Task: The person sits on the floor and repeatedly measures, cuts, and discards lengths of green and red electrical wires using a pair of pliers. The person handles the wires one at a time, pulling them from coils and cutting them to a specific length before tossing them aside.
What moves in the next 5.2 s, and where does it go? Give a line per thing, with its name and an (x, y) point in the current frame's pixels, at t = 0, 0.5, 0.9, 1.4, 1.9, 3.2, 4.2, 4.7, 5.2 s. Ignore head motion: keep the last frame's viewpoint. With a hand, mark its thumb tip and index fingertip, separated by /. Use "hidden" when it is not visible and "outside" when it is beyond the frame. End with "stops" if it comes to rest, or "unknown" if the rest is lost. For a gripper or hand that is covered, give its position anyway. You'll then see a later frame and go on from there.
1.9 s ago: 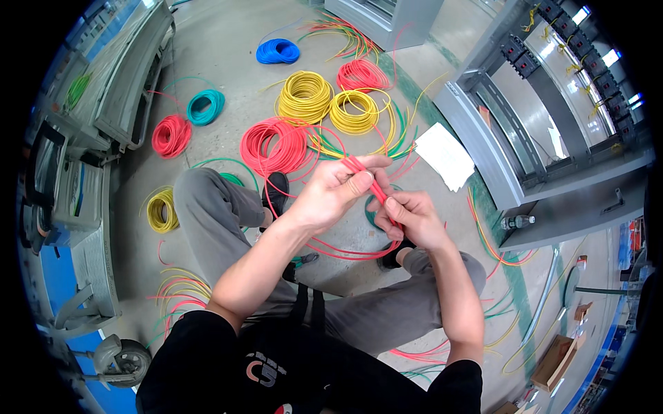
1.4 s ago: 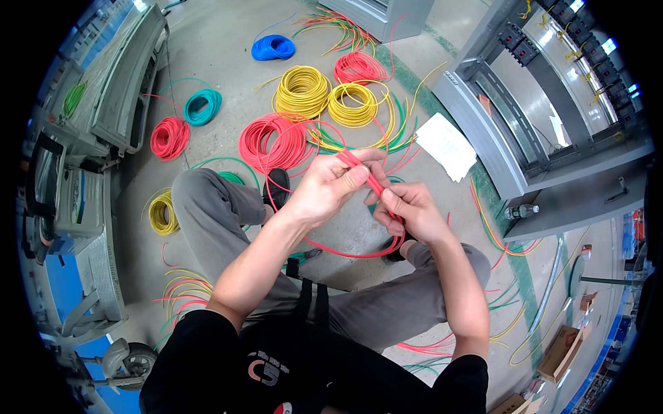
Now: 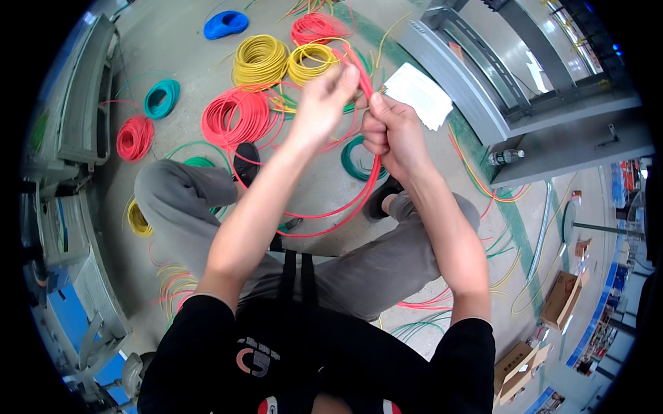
green-handled pliers: (288, 225) (288, 225) (288, 225) (288, 225) (288, 225) (288, 225) (394, 132) (400, 138) (398, 141)
shorter bunch of red wires: (377, 150) (424, 134) (444, 71) (469, 95) (453, 57) (447, 80) (468, 83) (478, 91) (478, 94)
free end of the red wire coil: (321, 216) (296, 201) (330, 160) (353, 191) (322, 147) (341, 143) (362, 120) (353, 119) (352, 120)
left hand: (355, 69)/(367, 77) (370, 191)/(375, 186) (412, 130)/(409, 136) (327, 209)/(328, 202) (408, 127)/(410, 125) (373, 176)/(379, 163) (392, 158)/(392, 134) (394, 162)/(397, 127) (398, 159)/(400, 145)
right hand: (378, 95)/(364, 108) (437, 75)/(420, 76) (450, 77)/(435, 85) (464, 89)/(455, 93) (445, 80)/(434, 86) (462, 90)/(448, 98) (473, 97)/(461, 102) (472, 103)/(458, 104) (470, 103)/(457, 105)

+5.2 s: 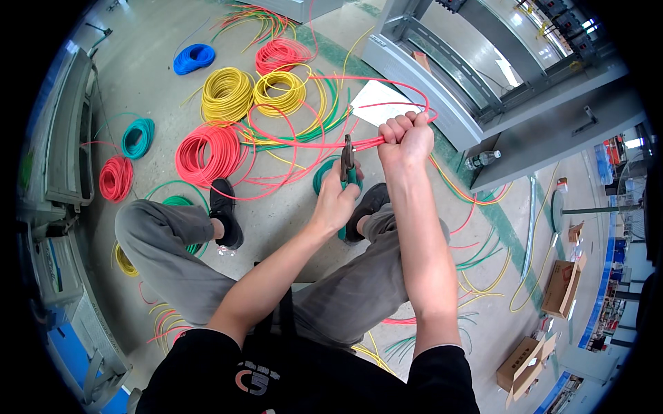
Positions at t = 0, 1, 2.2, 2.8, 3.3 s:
green-handled pliers: (349, 168) hidden (259, 246) stops
shorter bunch of red wires: (426, 106) (391, 89) (486, 288) (424, 248) (431, 241)
longer bunch of red wires: (468, 217) (468, 217) (468, 217) (468, 217) (448, 169)
free end of the red wire coil: (316, 146) (277, 181) (281, 177) (270, 177) (270, 177)
left hand: (357, 184)/(358, 169) (300, 195)/(300, 195) (274, 184)/(272, 180) (272, 223)/(273, 222) (257, 211)/(256, 211)
right hand: (428, 113)/(412, 118) (380, 100)/(368, 123) (497, 276)/(495, 270) (415, 225)/(414, 227) (452, 192)/(453, 190)

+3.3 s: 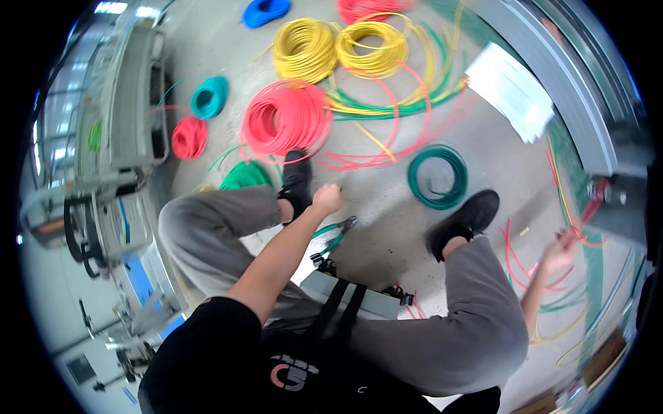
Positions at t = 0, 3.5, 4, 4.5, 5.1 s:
longer bunch of red wires: (580, 223) hidden hidden hidden (90, 376)
free end of the red wire coil: (357, 159) hidden hidden hidden (365, 273)
right hand: (570, 235)/(572, 231) (413, 166)/(399, 167) (409, 150)/(394, 153) (349, 124)/(338, 133) (311, 254)/(306, 249)

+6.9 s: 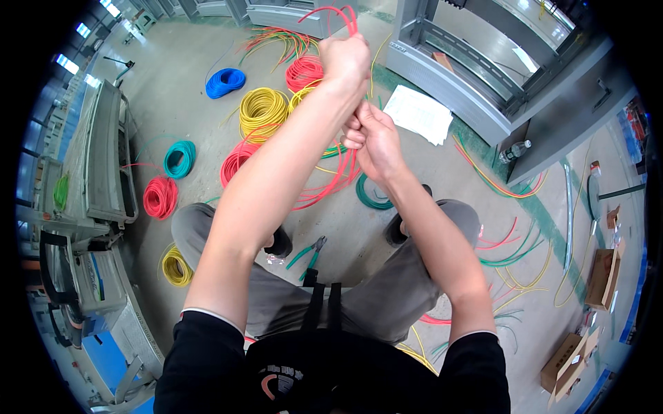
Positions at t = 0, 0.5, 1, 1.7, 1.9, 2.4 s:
green-handled pliers: (311, 253) (311, 253) (311, 253) (313, 249) (309, 254) (389, 183)
longer bunch of red wires: (357, 116) (440, 132) (450, 105) (480, 126) (480, 124) (466, 108)
free end of the red wire coil: (331, 188) (373, 187) (374, 184) (379, 165) (380, 169) (374, 140)
left hand: (362, 34)/(369, 43) (368, 198)/(367, 198) (380, 188)/(381, 190) (317, 256)/(310, 249) (315, 264)/(305, 249) (393, 199)/(388, 189)
right hand: (365, 99)/(354, 111) (452, 105)/(451, 101) (457, 91)/(451, 87) (484, 135)/(481, 136) (487, 138)/(485, 139) (476, 118)/(477, 123)

